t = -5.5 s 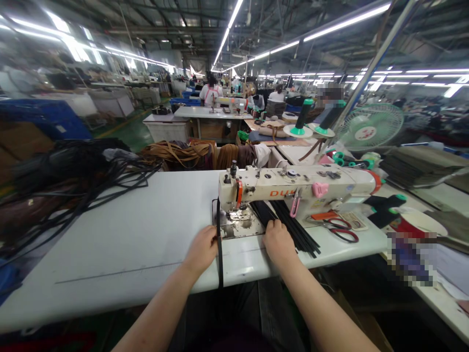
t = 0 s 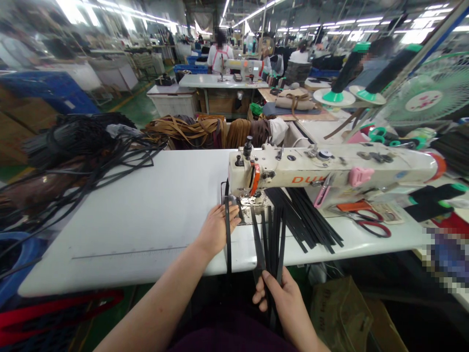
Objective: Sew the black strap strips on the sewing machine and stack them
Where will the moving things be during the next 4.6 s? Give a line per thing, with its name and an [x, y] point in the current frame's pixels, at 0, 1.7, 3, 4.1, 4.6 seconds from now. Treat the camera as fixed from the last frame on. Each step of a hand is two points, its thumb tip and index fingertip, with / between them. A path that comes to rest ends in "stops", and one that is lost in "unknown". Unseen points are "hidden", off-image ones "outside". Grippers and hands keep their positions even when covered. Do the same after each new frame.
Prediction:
bunch of black strap strips: [273, 256] [262, 249] [260, 244] [269, 251] [269, 253]
long black strap: [228, 232] [227, 227] [213, 220] [231, 220] [230, 221]
left hand: [237, 217]/[241, 210] [237, 188]/[236, 183] [230, 210]/[233, 206] [238, 215]/[243, 209] [239, 215]/[242, 209]
right hand: [262, 265]/[264, 273] [249, 256]/[252, 262] [244, 257]/[246, 254] [261, 262]/[261, 267] [260, 262]/[259, 267]

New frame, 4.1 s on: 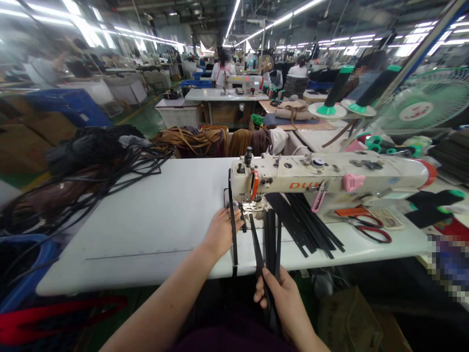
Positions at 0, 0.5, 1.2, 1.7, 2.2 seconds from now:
bunch of black strap strips: [270, 254] [270, 256] [268, 255] [263, 249] [262, 244]
left hand: [240, 220]/[244, 214] [241, 220]/[243, 215] [242, 223]/[244, 211] [229, 203]/[233, 199] [243, 194]/[240, 184]
right hand: [262, 264]/[262, 271] [261, 265]/[260, 271] [258, 263]/[259, 270] [252, 255]/[253, 257] [250, 250]/[251, 251]

